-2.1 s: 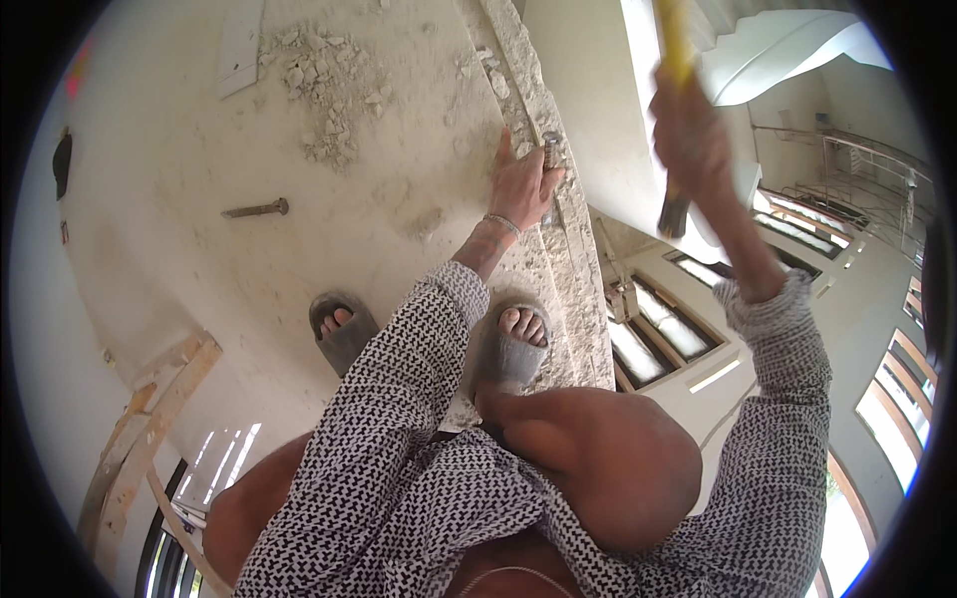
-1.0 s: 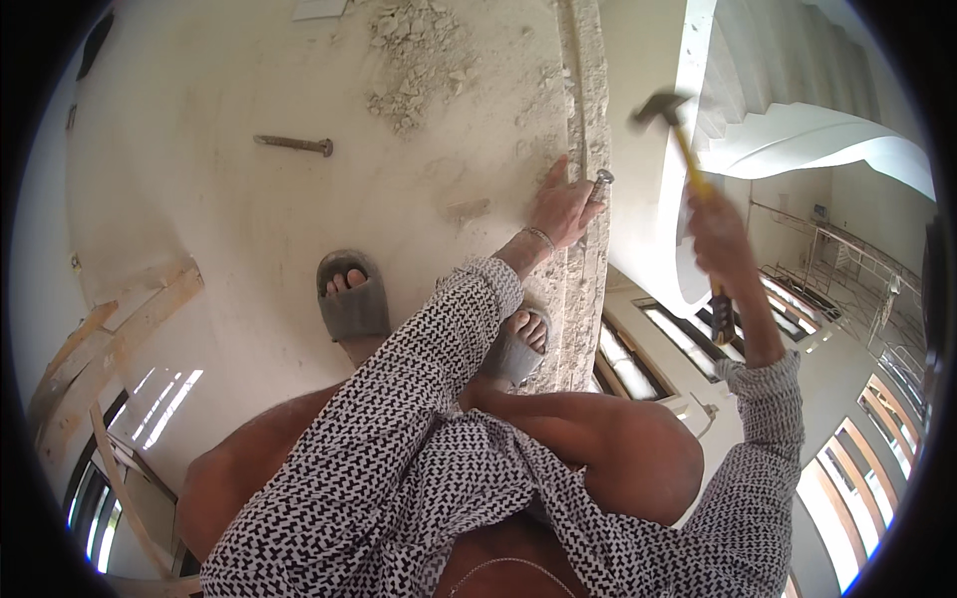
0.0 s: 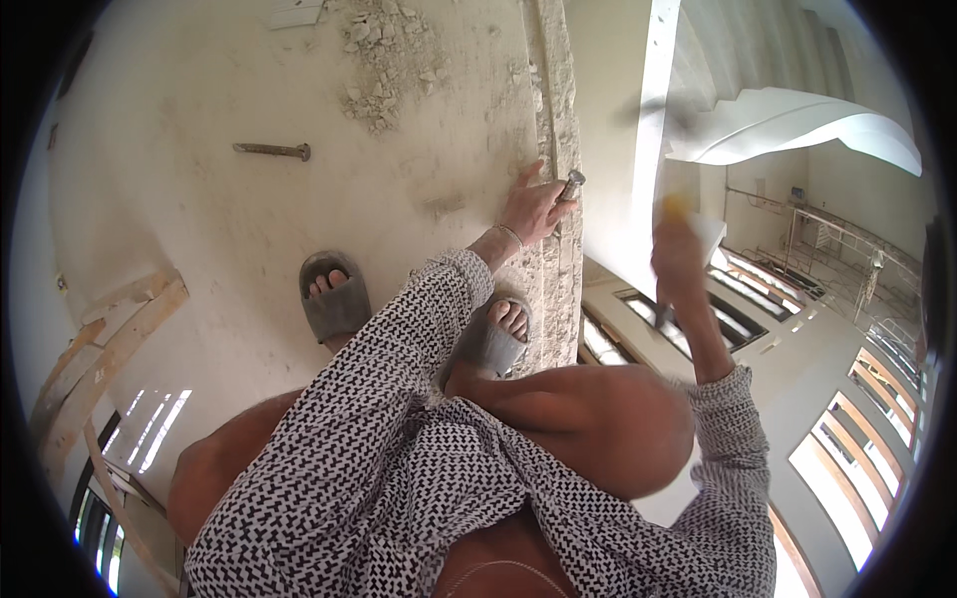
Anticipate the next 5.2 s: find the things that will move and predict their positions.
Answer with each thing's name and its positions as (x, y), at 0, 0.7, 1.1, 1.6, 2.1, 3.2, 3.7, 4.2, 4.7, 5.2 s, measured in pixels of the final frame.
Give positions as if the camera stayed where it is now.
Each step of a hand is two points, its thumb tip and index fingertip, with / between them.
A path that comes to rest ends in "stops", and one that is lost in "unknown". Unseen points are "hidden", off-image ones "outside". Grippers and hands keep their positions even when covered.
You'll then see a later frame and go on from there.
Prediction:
claw hammer with yellow and black handle: (674, 209) (768, 101) (779, 95) (663, 194) (634, 189) (672, 167) (623, 200) (615, 319) (636, 207) (624, 192)
right hand: (677, 210)/(673, 210) (712, 139)/(704, 144) (711, 134)/(704, 132) (664, 180)/(665, 183) (634, 205)/(634, 207) (666, 154)/(664, 155) (620, 214)/(624, 217) (618, 300)/(618, 295) (653, 197)/(650, 204) (635, 185)/(633, 175)

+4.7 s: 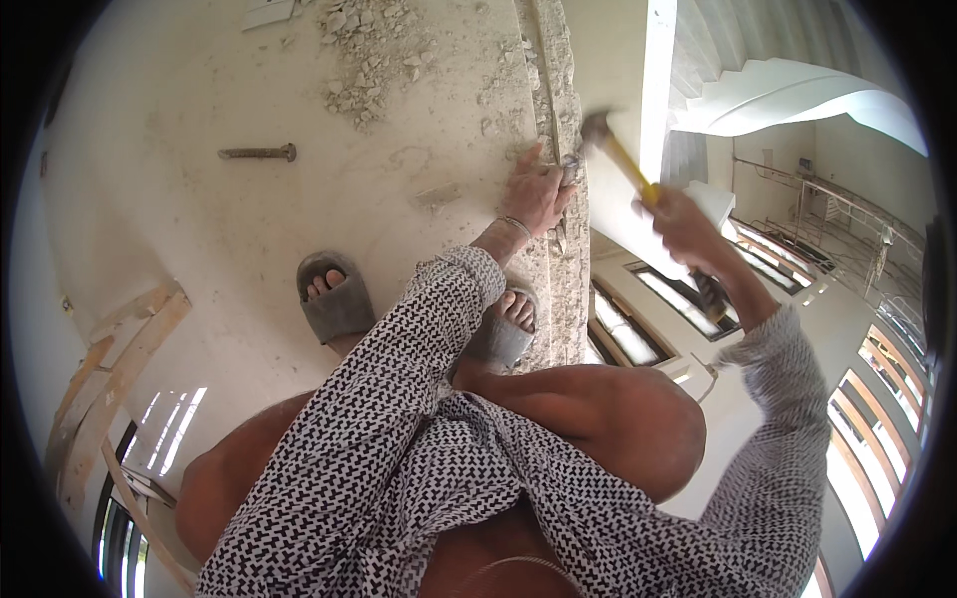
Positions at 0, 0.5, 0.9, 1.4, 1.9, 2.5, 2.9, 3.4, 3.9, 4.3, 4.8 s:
claw hammer with yellow and black handle: (646, 191) (633, 176) (645, 188) (667, 132) (712, 41) (706, 103) (683, 211) (583, 128) (540, 109) (564, 256) (551, 352)
steel chisel with shiny head: (567, 176) (564, 170) (574, 177) (567, 176) (573, 175) (573, 178) (563, 234) (484, 228) (303, 103) (310, 75) (494, 122)
left hand: (574, 190)/(554, 182) (571, 186)/(555, 176) (574, 192)/(554, 180) (570, 185)/(553, 176) (575, 193)/(558, 179) (573, 193)/(558, 177) (564, 243)/(565, 240) (506, 230)/(500, 228) (333, 110)/(324, 98) (330, 94)/(315, 87) (507, 138)/(490, 127)
right hand: (664, 181)/(661, 187) (645, 169)/(642, 157) (640, 199)/(641, 201) (659, 133)/(664, 139) (684, 87)/(680, 83) (683, 123)/(679, 138) (671, 211)/(667, 233) (577, 135)/(586, 130) (543, 132)/(544, 111) (565, 283)/(568, 268) (544, 371)/(554, 363)

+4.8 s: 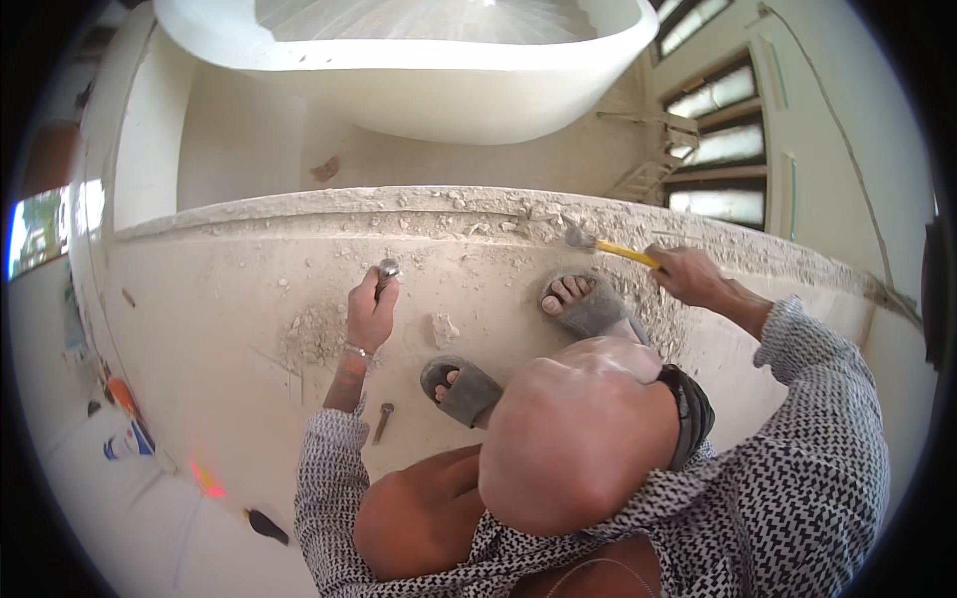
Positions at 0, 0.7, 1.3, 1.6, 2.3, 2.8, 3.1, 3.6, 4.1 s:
claw hammer with yellow and black handle: (640, 257) (397, 296) (339, 383) (338, 389) (332, 402) (331, 407) (328, 411) (323, 415) (330, 419)
steel chisel with shiny head: (383, 283) (387, 286) (322, 377) (325, 382) (320, 396) (320, 401) (318, 407) (316, 412) (320, 415)
left hand: (396, 275)/(388, 283) (389, 255)/(381, 260) (323, 350)/(314, 366) (324, 358)/(315, 371) (314, 372)/(309, 382) (314, 378)/(307, 387) (309, 383)/(305, 392) (302, 387)/(303, 398) (309, 393)/(308, 403)
right hand: (656, 274)/(654, 258) (550, 234)/(569, 221) (533, 220)/(537, 198) (528, 224)/(530, 212) (534, 225)/(572, 202) (518, 214)/(521, 198) (506, 218)/(509, 208) (471, 248)/(464, 228) (560, 257)/(564, 246)

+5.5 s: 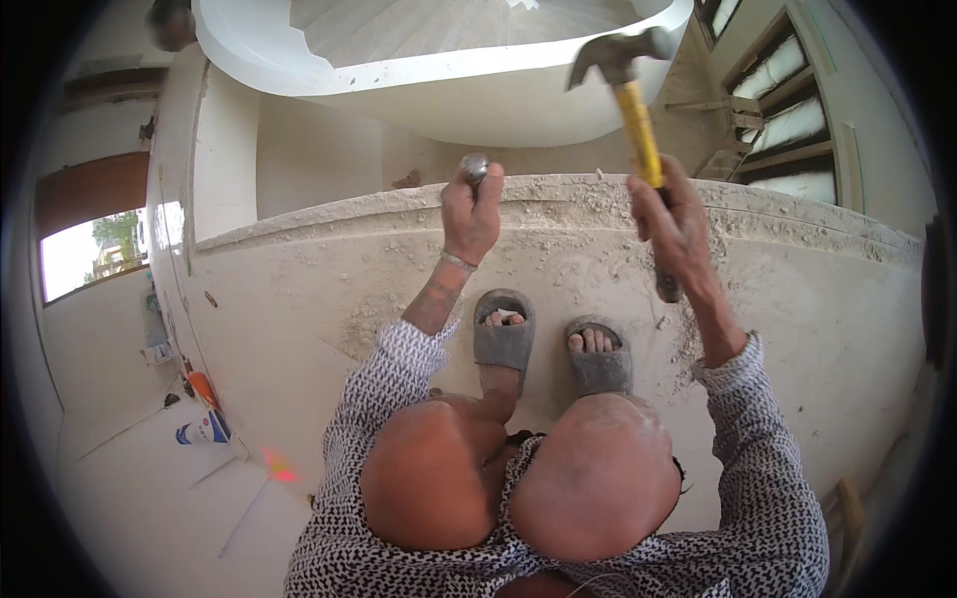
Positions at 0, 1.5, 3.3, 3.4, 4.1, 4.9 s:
claw hammer with yellow and black handle: (648, 157) (574, 154) (574, 212) (581, 205) (595, 217) (639, 201)
steel chisel with shiny head: (474, 179) (549, 184) (541, 185) (537, 182) (540, 194) (495, 171)
left hand: (488, 166)/(488, 190) (559, 185)/(561, 192) (556, 186)/(551, 202) (553, 185)/(548, 201) (562, 195)/(556, 209) (502, 157)/(508, 170)
right hand: (631, 184)/(628, 170) (553, 153)/(568, 168) (567, 203)/(584, 208) (570, 208)/(587, 215) (584, 217)/(596, 222) (623, 192)/(629, 221)

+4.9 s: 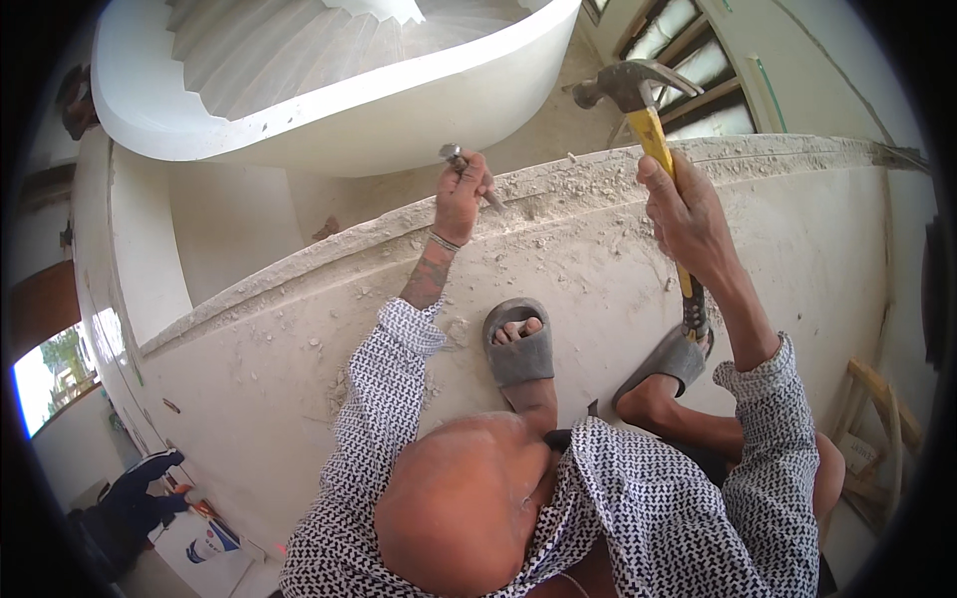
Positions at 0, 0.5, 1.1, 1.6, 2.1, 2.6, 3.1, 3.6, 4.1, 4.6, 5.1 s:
claw hammer with yellow and black handle: (659, 167) (641, 113) (613, 123) (586, 181) (662, 104) (622, 208) (606, 230) (665, 161) (607, 140) (618, 56) (647, 57)
steel chisel with shiny head: (470, 175) (514, 183) (517, 192) (529, 187) (514, 192) (526, 199) (513, 195) (482, 178) (496, 195) (496, 195) (502, 201)
left hand: (476, 158)/(484, 171) (530, 171)/(527, 192) (535, 186)/(532, 203) (546, 182)/(537, 202) (535, 187)/(524, 207) (545, 194)/(540, 204) (534, 192)/(525, 207) (502, 183)/(498, 184) (512, 201)/(507, 204) (513, 207)/(507, 206) (516, 210)/(512, 212)
right hand: (646, 161)/(649, 191) (627, 119)/(625, 148) (582, 138)/(583, 148) (585, 192)/(603, 201) (617, 129)/(614, 130) (604, 216)/(606, 212) (601, 226)/(615, 231) (653, 162)/(650, 176) (592, 145)/(607, 174) (591, 79)/(579, 91) (634, 64)/(610, 109)

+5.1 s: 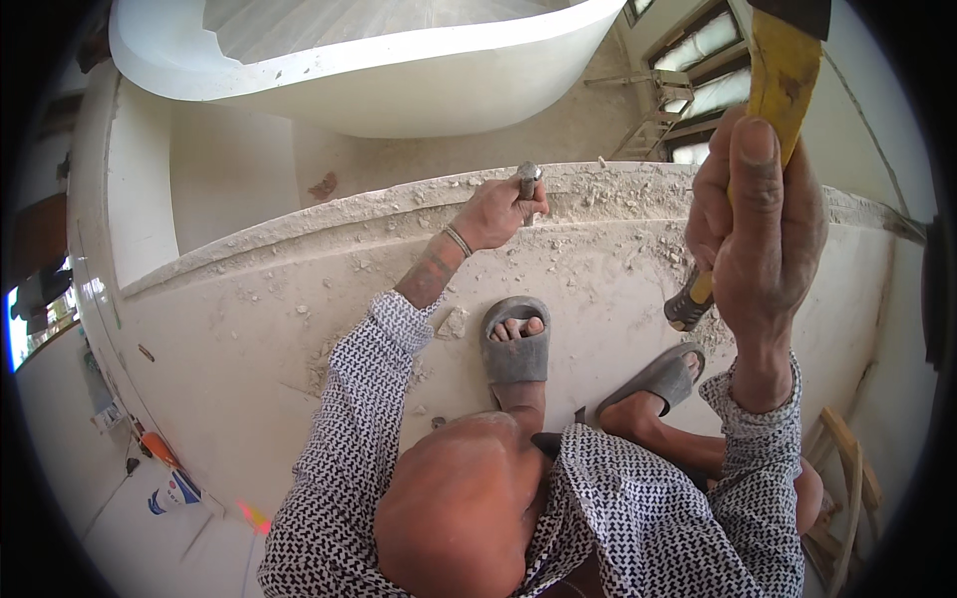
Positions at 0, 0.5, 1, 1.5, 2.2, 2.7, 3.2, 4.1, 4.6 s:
claw hammer with yellow and black handle: (770, 120) (603, 182) (713, 128) (640, 184) (633, 167) (601, 217) (691, 116) (549, 164) (679, 42)
steel chisel with shiny head: (528, 193) (527, 191) (545, 185) (489, 182) (512, 194) (523, 208) (494, 183) (498, 188) (480, 176)
left hand: (541, 206)/(536, 207) (542, 198)/(538, 198) (550, 205)/(548, 202) (507, 187)/(502, 179) (528, 207)/(521, 202) (532, 205)/(527, 198) (508, 197)/(504, 195) (514, 200)/(509, 196) (498, 184)/(491, 185)
right hand: (764, 127)/(709, 151) (601, 193)/(615, 197) (683, 129)/(661, 147) (628, 191)/(638, 213) (596, 190)/(607, 193) (596, 229)/(613, 225) (676, 110)/(657, 141) (545, 186)/(560, 183) (668, 40)/(646, 90)

